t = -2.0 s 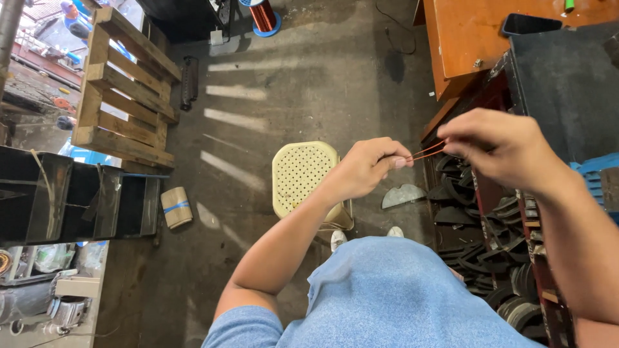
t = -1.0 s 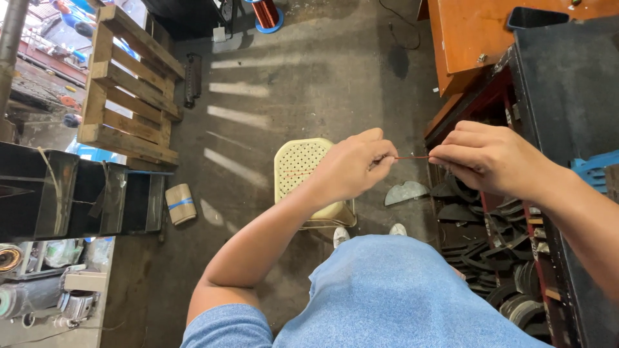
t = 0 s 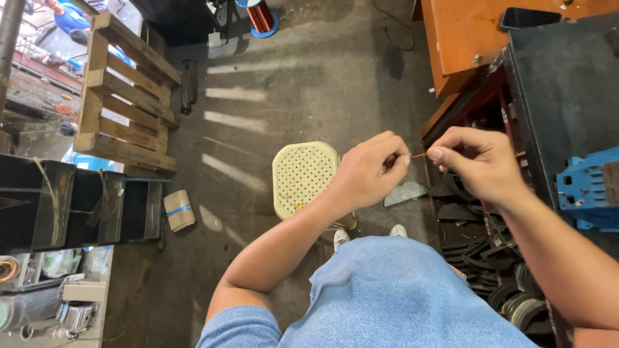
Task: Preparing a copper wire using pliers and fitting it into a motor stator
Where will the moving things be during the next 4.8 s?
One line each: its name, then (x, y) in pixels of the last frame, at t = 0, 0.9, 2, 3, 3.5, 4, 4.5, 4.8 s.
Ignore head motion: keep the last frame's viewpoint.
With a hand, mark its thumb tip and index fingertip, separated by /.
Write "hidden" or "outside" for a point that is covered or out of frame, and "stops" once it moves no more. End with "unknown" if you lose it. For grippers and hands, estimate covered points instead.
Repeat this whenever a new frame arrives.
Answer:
thin copper wire: (414, 157) (416, 172) (322, 181) (356, 182) (363, 174) (411, 170) (502, 203) (514, 216)
left hand: (402, 160)/(401, 168) (408, 175)/(403, 177) (313, 184)/(315, 189) (347, 183)/(343, 190) (357, 177)/(357, 180) (410, 170)/(413, 167) (499, 204)/(504, 203) (507, 216)/(511, 218)
right hand: (429, 151)/(432, 158) (429, 161)/(428, 173) (350, 172)/(334, 171) (376, 177)/(370, 178) (370, 173)/(369, 178) (414, 163)/(416, 173) (510, 202)/(506, 217) (521, 215)/(512, 222)

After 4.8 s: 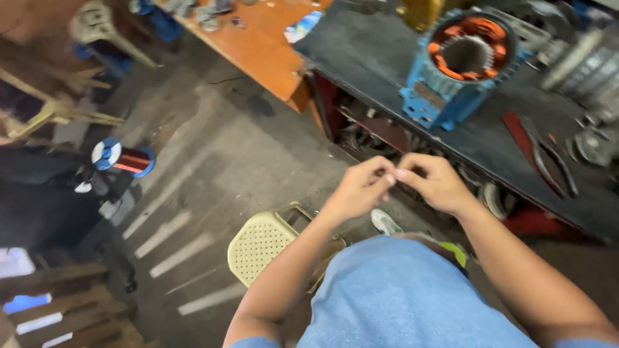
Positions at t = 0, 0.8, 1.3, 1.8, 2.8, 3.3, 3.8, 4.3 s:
thin copper wire: (394, 174) (373, 167) (368, 162) (386, 164) (529, 94) (488, 97) (500, 99) (507, 98)
dark-handled pliers: (545, 158) (545, 158) (543, 141) (523, 147) (545, 88) (502, 85) (510, 87) (513, 90)
left hand: (391, 177)/(395, 175) (367, 172)/(371, 177) (369, 162)/(366, 174) (382, 166)/(385, 171) (525, 93)/(519, 106) (484, 95)/(482, 103) (496, 99)/(494, 104) (505, 97)/(502, 105)
right hand: (395, 172)/(396, 180) (459, 142)/(463, 140) (541, 149)/(551, 150) (504, 157)/(516, 156) (547, 101)/(528, 82) (493, 101)/(488, 85) (495, 102)/(492, 87) (495, 106)/(497, 97)

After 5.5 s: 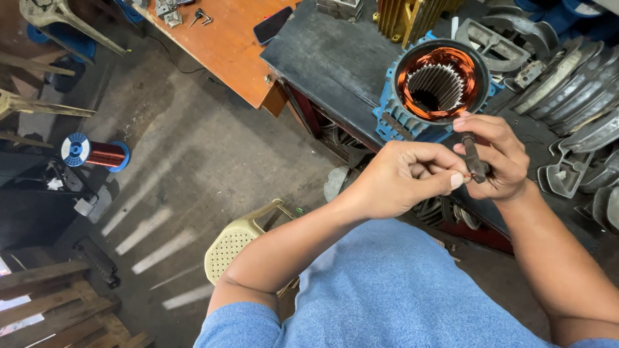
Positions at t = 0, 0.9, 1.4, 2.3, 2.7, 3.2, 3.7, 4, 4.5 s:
thin copper wire: (464, 176) (358, 189) (354, 191) (356, 184) (352, 191) (461, 164) (463, 165) (460, 165) (347, 197)
left hand: (460, 177)/(466, 178) (453, 172)/(461, 172) (453, 172)/(460, 171) (442, 160)/(456, 165) (451, 164)/(456, 166) (455, 164)/(457, 172) (456, 165)/(457, 172) (454, 165)/(458, 169) (449, 164)/(455, 165)
right hand: (458, 171)/(457, 147) (462, 156)/(455, 146) (458, 173)/(452, 145) (462, 155)/(450, 144) (456, 162)/(455, 144) stops

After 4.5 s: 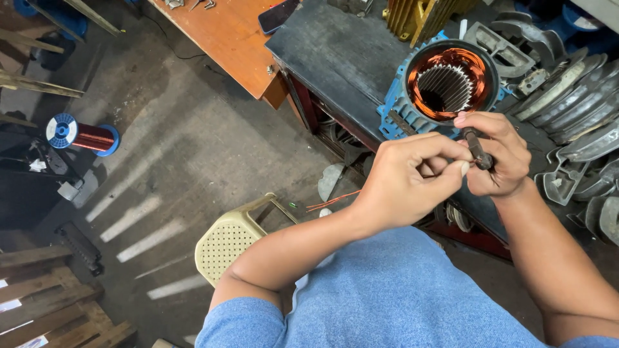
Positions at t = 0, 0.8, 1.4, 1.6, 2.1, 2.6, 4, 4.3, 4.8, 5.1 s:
thin copper wire: (356, 192) (352, 198) (361, 190) (359, 191) (360, 192) (359, 195) (358, 194) (349, 169) stops
dark-handled pliers: (477, 149) (473, 150) (475, 150) (473, 150) (474, 151) (475, 151) (479, 155) (475, 175) (475, 175) (467, 169)
left hand: (462, 164)/(468, 165) (461, 167)/(465, 168) (462, 164)/(467, 167) (460, 166)/(466, 166) (461, 166)/(465, 168) (465, 168)/(467, 171) (467, 172)/(473, 172) (452, 152)/(449, 148) (439, 138)/(441, 150) (435, 141)/(440, 143)
right hand: (465, 159)/(465, 147) (464, 157)/(458, 145) (464, 158)/(459, 144) (465, 158)/(458, 145) (465, 160)/(459, 146) (467, 169)/(458, 144) (468, 165)/(460, 148) (480, 190)/(461, 181) (481, 195)/(465, 186) (480, 194)/(472, 184)

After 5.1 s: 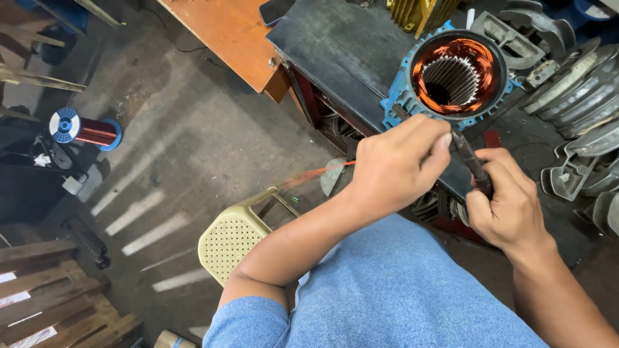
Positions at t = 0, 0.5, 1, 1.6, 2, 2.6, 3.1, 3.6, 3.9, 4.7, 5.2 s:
thin copper wire: (351, 163) (339, 184) (349, 184) (359, 178) (362, 179) (360, 187) (355, 160) (354, 143) (334, 153) (315, 198) (313, 200)
dark-handled pliers: (472, 163) (477, 161) (483, 145) (485, 142) (487, 142) (490, 146) (537, 141) (524, 165) (507, 198) stops
left hand: (439, 135)/(445, 137) (449, 141)/(454, 152) (466, 162)/(465, 176) (472, 166)/(473, 176) (474, 166)/(474, 174) (476, 170)/(475, 180) (456, 154)/(459, 156) (443, 151)/(443, 147) (418, 152)/(417, 146) (412, 158)/(422, 156) (408, 156)/(416, 161)
right hand: (485, 190)/(476, 179) (485, 180)/(471, 179) (468, 153)/(474, 142) (469, 159)/(472, 134) (475, 140)/(476, 134) (479, 145)/(478, 137) (520, 164)/(514, 156) (473, 150)/(473, 144) (428, 146)/(431, 148) (431, 146)/(430, 147) (419, 146)/(419, 148)

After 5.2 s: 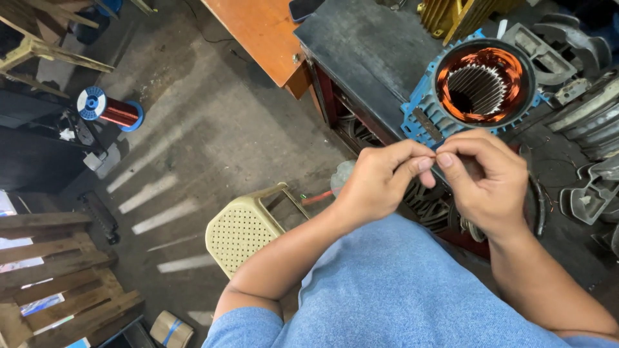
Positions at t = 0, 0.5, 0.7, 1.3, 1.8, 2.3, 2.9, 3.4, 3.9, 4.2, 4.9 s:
thin copper wire: (328, 194) (433, 154) (410, 151) (367, 149) (259, 112) (202, 81) (154, 33) (175, 32) (120, 29) (88, 45) (68, 9)
left hand: (428, 159)/(436, 166) (419, 160)/(424, 171) (401, 156)/(406, 168) (358, 163)/(367, 167) (254, 116)/(263, 124) (207, 104)/(214, 107) (141, 36)/(148, 44) (120, 56)/(127, 62) (20, 70)/(27, 74) (41, 33)/(45, 27) outside
right hand: (441, 150)/(440, 152) (467, 135)/(463, 146) (435, 133)/(424, 138) (391, 99)/(387, 121) (262, 96)/(258, 99) (202, 45)/(197, 53) (175, 18)/(171, 24) (186, 21)/(186, 24) (140, 34)/(139, 36) (119, 59)/(121, 62) (115, 43)/(115, 45)

